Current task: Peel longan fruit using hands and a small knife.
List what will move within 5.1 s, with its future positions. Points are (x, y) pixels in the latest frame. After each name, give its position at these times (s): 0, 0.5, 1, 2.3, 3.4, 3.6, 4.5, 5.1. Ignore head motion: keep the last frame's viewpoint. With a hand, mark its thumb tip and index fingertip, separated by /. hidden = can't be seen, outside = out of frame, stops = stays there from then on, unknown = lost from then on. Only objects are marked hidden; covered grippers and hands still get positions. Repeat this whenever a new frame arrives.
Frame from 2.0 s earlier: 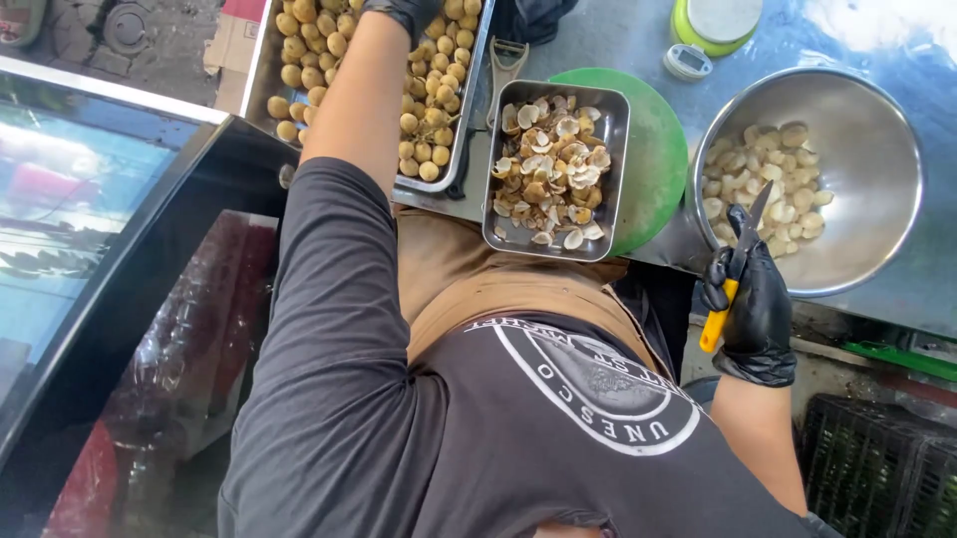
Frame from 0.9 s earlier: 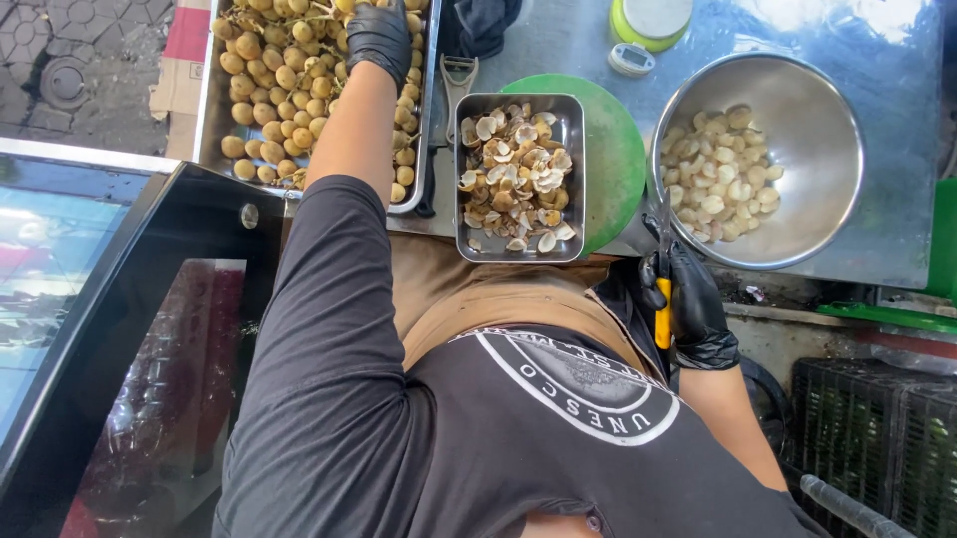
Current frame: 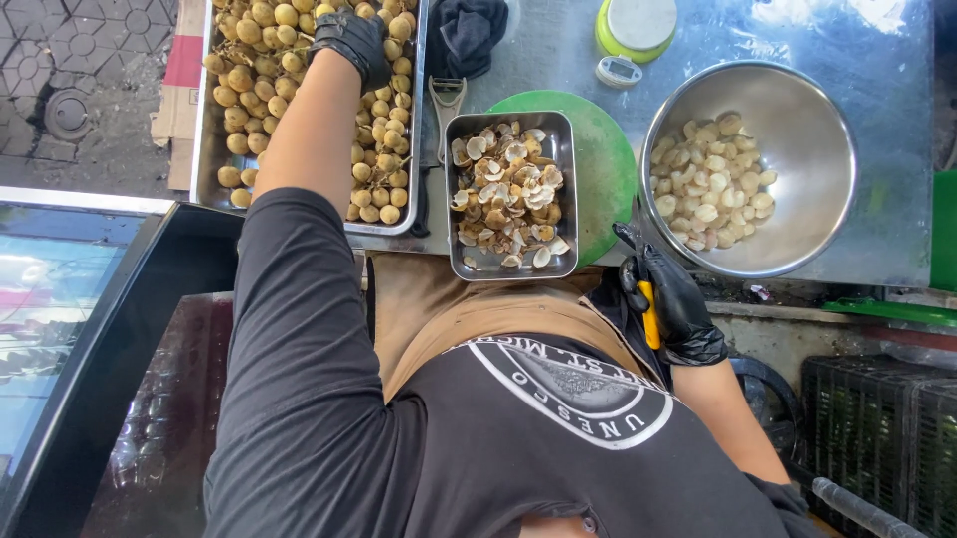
small knife with yellow handle: (643, 278) (580, 229) (561, 282) (598, 283) (580, 281) (582, 281) (585, 260) (586, 241)
longan fruit: hidden (496, 142) (524, 246) (536, 234) (551, 261) (551, 263) (520, 205) (545, 241)
left hand: (371, 63)/(366, 22) (497, 167)/(488, 118) (525, 268)/(520, 225) (544, 252)/(539, 210) (561, 273)/(554, 246) (560, 272)/(551, 247) (511, 228)/(511, 183) (554, 255)/(544, 219)
right hand: (651, 245)/(619, 232) (581, 238)/(571, 188) (556, 284)/(548, 234) (589, 264)/(570, 227) (574, 285)/(568, 237) (572, 279)/(570, 236) (580, 228)/(565, 201) (560, 240)/(566, 238)

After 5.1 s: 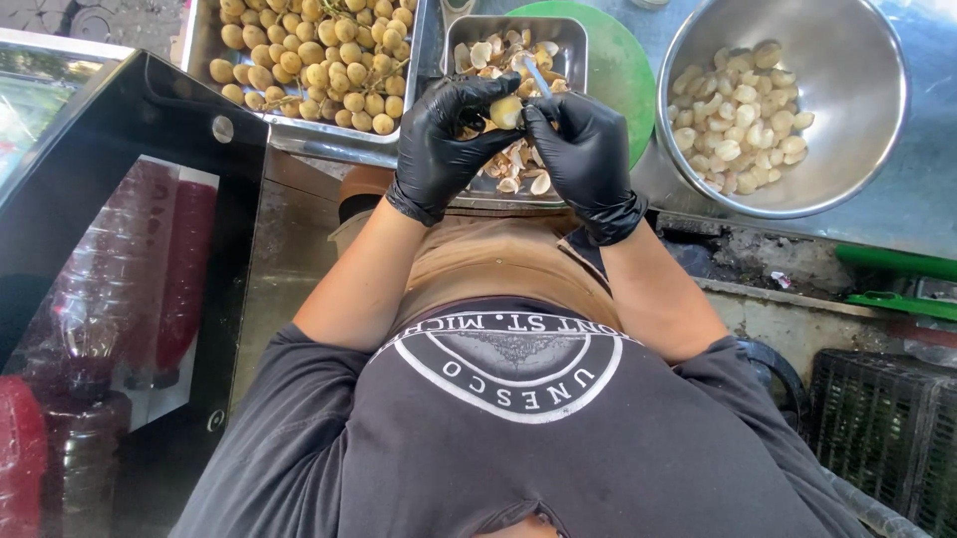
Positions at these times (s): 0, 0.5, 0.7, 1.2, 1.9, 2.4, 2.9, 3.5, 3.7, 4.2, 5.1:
small knife with yellow handle: (553, 117) (560, 156) (568, 145) (554, 123) (564, 158) (590, 140) (573, 152) (513, 143) (515, 148) (517, 140) (542, 144)
longan fruit: (507, 112) (475, 93) (471, 87) (470, 85) (504, 90) (521, 119) (457, 76) (467, 106) (471, 112) (479, 124) (464, 115)
left hand: (516, 130)/(504, 79) (478, 118)/(483, 78) (466, 107)/(466, 56) (463, 100)/(463, 45) (505, 116)/(497, 56) (523, 142)/(521, 99) (474, 109)/(464, 51) (478, 128)/(467, 71) (482, 137)/(477, 81) (488, 143)/(485, 103) (479, 141)/(470, 98)
right hand: (524, 113)/(531, 113) (533, 117)/(531, 126) (540, 115)/(543, 120) (548, 118)/(549, 76) (552, 121)/(537, 91) (549, 116)/(549, 106) (576, 90)/(542, 64) (508, 137)/(489, 82) (504, 145)/(488, 94) (503, 134)/(502, 115) (530, 113)/(527, 93)

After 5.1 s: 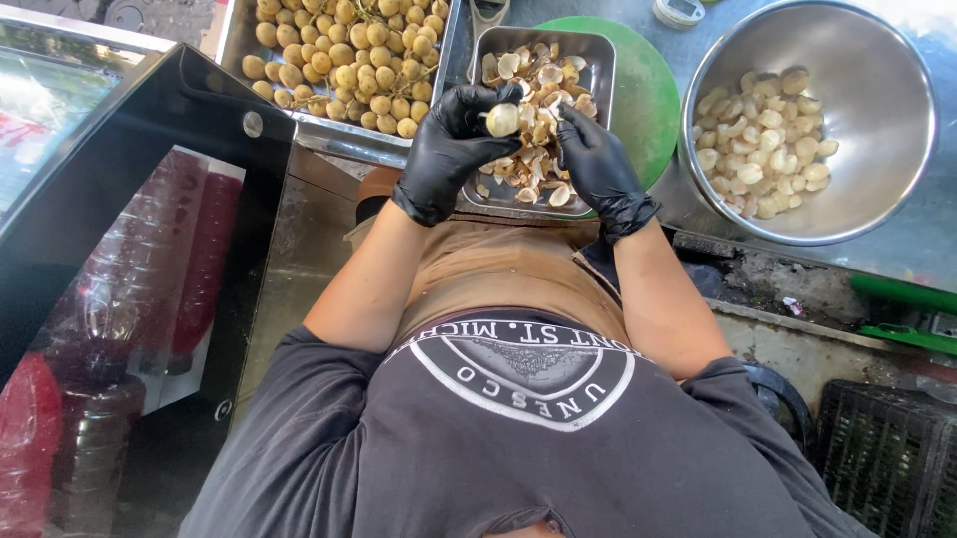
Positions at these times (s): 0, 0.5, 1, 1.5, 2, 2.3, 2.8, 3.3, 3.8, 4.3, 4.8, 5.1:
small knife with yellow handle: (573, 154) (582, 164) (582, 162) (575, 162) (565, 160) (576, 150) (592, 153) (590, 159) (609, 159) (591, 153) (572, 146) (580, 151)
longan fruit: (502, 120) (518, 119) (528, 132) (530, 128) (524, 111) (523, 112) (513, 119) (533, 132) (556, 124) (501, 93) (542, 101) (552, 112)
left hand: (515, 146)/(509, 103) (527, 136)/(516, 97) (527, 148)/(527, 115) (534, 148)/(531, 106) (505, 112)/(531, 101) (525, 115)/(533, 86) (523, 139)/(513, 73) (542, 153)/(536, 76) (546, 124)/(573, 90) (492, 85)/(520, 61) (522, 95)/(543, 79) (532, 106)/(549, 97)
right hand: (564, 123)/(562, 103) (551, 116)/(552, 88) (551, 130)/(548, 133) (553, 117)/(549, 119) (552, 122)/(547, 114) (559, 118)/(559, 123) (571, 122)/(570, 112) (551, 134)/(554, 135) (579, 136)/(579, 136) (580, 116)/(579, 112) (569, 145)/(563, 89) (567, 145)/(565, 98)

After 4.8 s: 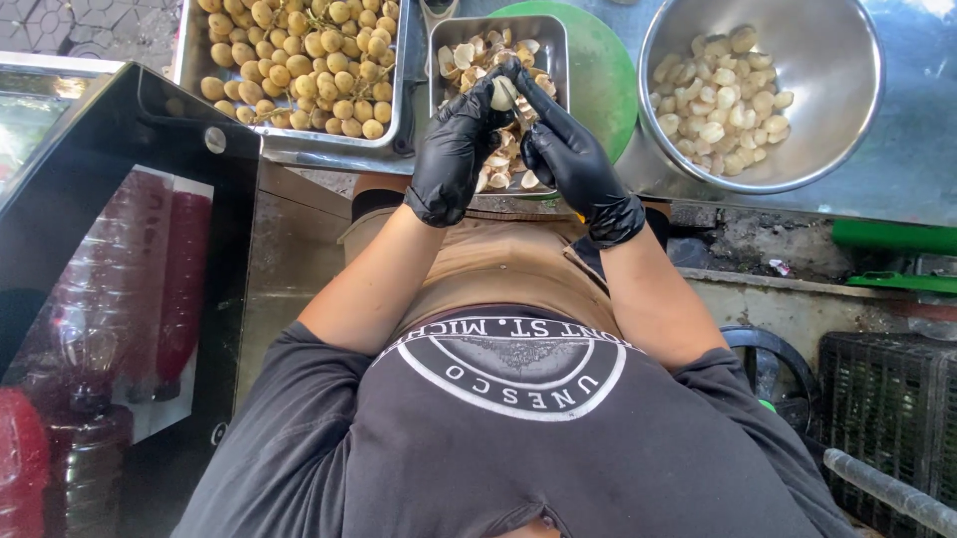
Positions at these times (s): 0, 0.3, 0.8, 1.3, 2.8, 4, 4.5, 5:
small knife with yellow handle: (538, 134) (546, 139) (627, 135) hidden hidden (452, 128) (518, 139) (590, 150)
longan fruit: (502, 94) (514, 103) (606, 88) hidden hidden hidden hidden hidden
left hand: (482, 90)/(501, 72) (494, 100)/(510, 89) (601, 97)/(612, 81) (689, 54)/(697, 35) (390, 23)/outside outside outside (252, 13)/(196, 17)
right hand: (534, 134)/(522, 80) (533, 135)/(525, 87) (618, 112)/(625, 76) (782, 127)/(773, 105) (475, 93)/(478, 89) (446, 152)/(448, 143) (430, 199)/(453, 202) (575, 121)/(545, 113)

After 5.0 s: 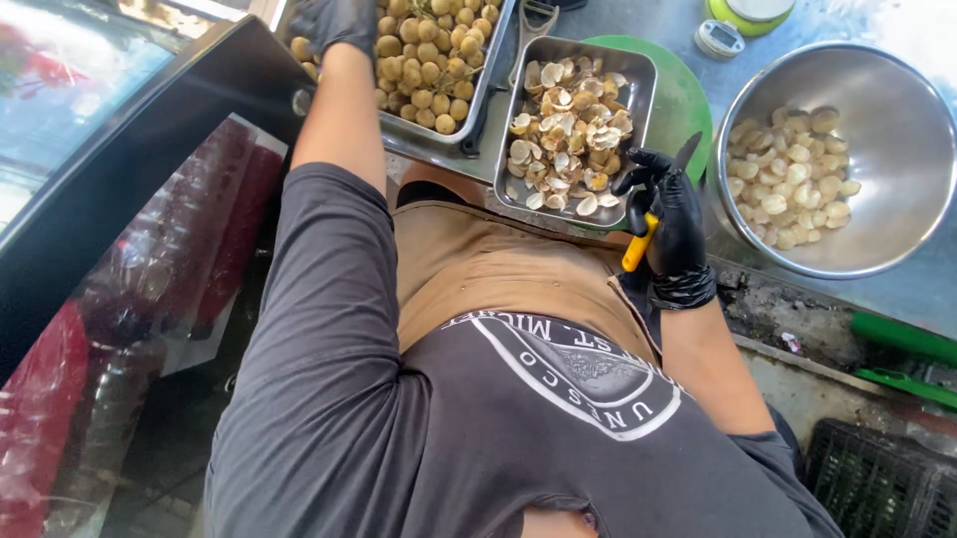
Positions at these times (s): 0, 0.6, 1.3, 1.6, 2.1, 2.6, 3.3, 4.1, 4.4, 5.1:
small knife with yellow handle: (658, 206) (616, 230) (631, 187) (631, 192) (630, 200) (625, 214) (622, 216) (636, 183) (629, 180) (625, 169)
longan fruit: hidden outside (616, 136) (615, 140) (611, 140) (573, 121) (579, 137) (582, 102) (596, 119) (595, 119)
left hand: outside outside (601, 146)/(616, 106) (601, 152)/(614, 109) (598, 141)/(614, 114) (568, 133)/(584, 94) (576, 160)/(599, 115) (571, 126)/(577, 77) (587, 145)/(595, 90) (586, 137)/(602, 89)
right hand: (653, 176)/(624, 161) (622, 196)/(604, 185) (637, 192)/(651, 132) (624, 193)/(641, 135) (628, 171)/(640, 134) (622, 171)/(614, 147) (620, 219)/(608, 158) (636, 184)/(645, 125) (626, 179)/(641, 121) (620, 172)/(628, 128)

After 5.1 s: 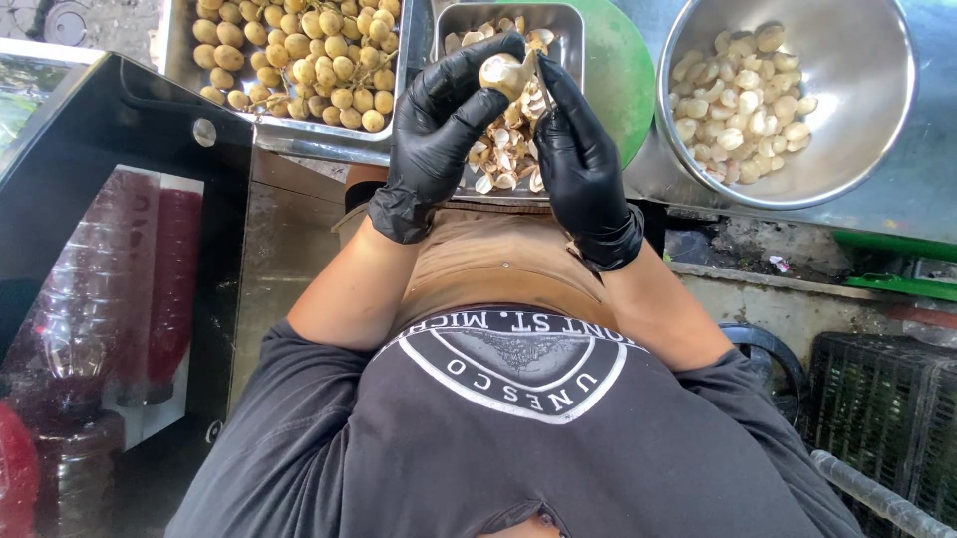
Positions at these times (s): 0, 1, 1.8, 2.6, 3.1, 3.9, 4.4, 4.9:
small knife with yellow handle: (552, 123) (566, 125) (571, 128) hidden hidden hidden hidden hidden
longan fruit: (501, 76) (520, 125) (493, 83) (504, 114) (493, 130) (514, 110) (503, 115) (503, 133)
left hand: (495, 99)/(500, 41) (508, 129)/(525, 66) (480, 95)/(509, 48) (487, 123)/(500, 95) (477, 121)/(496, 110) (505, 112)/(520, 90) (520, 127)/(519, 91) (515, 150)/(516, 108)
right hand: (548, 127)/(543, 78) (545, 120)/(546, 125) (559, 109)/(549, 77) (528, 115)/(529, 105) (529, 126)/(528, 117) (532, 107)/(532, 107) (545, 98)/(541, 95) (515, 129)/(518, 113)

